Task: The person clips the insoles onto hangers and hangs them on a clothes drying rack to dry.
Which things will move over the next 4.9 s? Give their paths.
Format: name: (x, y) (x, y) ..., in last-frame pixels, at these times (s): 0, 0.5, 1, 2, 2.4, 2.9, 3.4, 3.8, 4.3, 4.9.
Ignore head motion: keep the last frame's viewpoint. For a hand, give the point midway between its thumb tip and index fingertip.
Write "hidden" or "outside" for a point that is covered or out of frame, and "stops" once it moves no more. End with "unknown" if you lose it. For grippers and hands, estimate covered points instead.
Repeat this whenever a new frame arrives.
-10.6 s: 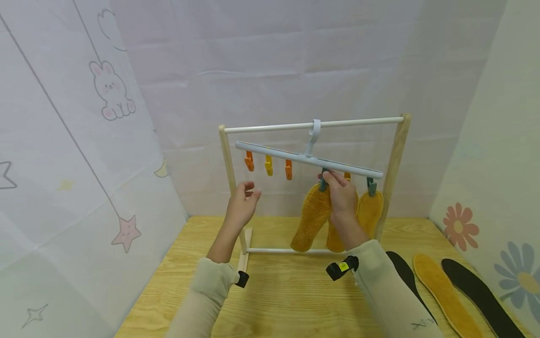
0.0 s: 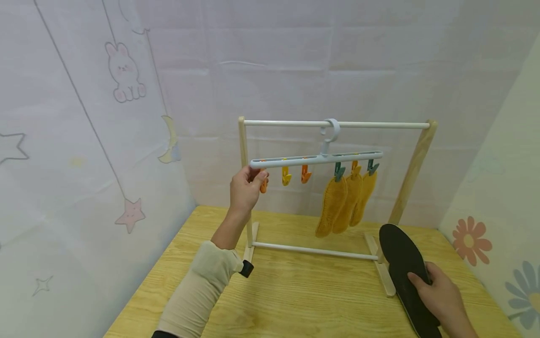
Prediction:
black insole: (408, 269) (400, 265) (390, 263) (370, 259) (365, 259) (358, 256) (352, 256) (347, 255) (338, 253) (332, 251)
right hand: (419, 270) (410, 269) (399, 266) (378, 262) (374, 260) (366, 262) (360, 263) (355, 261) (346, 257) (341, 257)

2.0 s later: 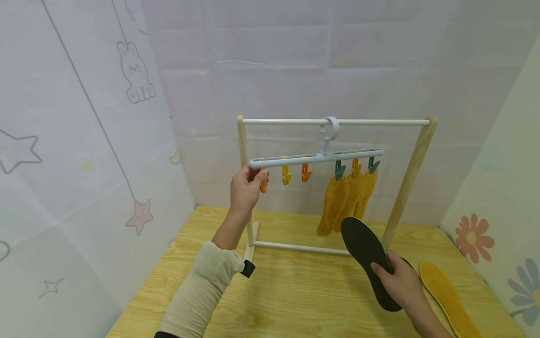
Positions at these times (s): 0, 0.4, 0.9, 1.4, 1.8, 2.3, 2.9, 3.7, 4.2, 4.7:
black insole: (371, 257) (366, 257) (358, 254) (353, 253) (347, 253) (339, 251) (333, 249) (325, 245) (322, 244) (315, 243)
right hand: (379, 260) (375, 258) (367, 260) (361, 261) (355, 259) (347, 255) (342, 255) (333, 250) (330, 249) (325, 248)

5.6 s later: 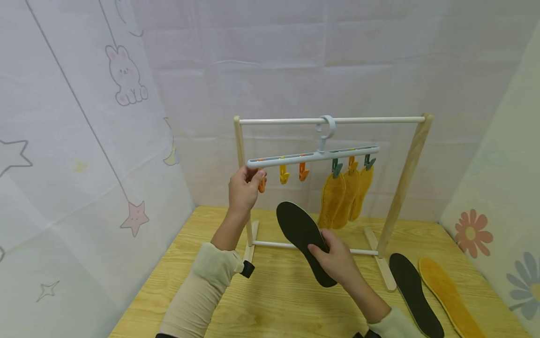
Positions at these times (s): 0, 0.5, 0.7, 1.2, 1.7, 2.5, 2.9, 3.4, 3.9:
black insole: (306, 239) (301, 237) (300, 238) (296, 236) (293, 235) (288, 230) (285, 230) (281, 227) (278, 226)
right hand: (315, 244) (311, 244) (310, 243) (306, 240) (302, 239) (296, 234) (293, 232) (289, 232) (284, 229)

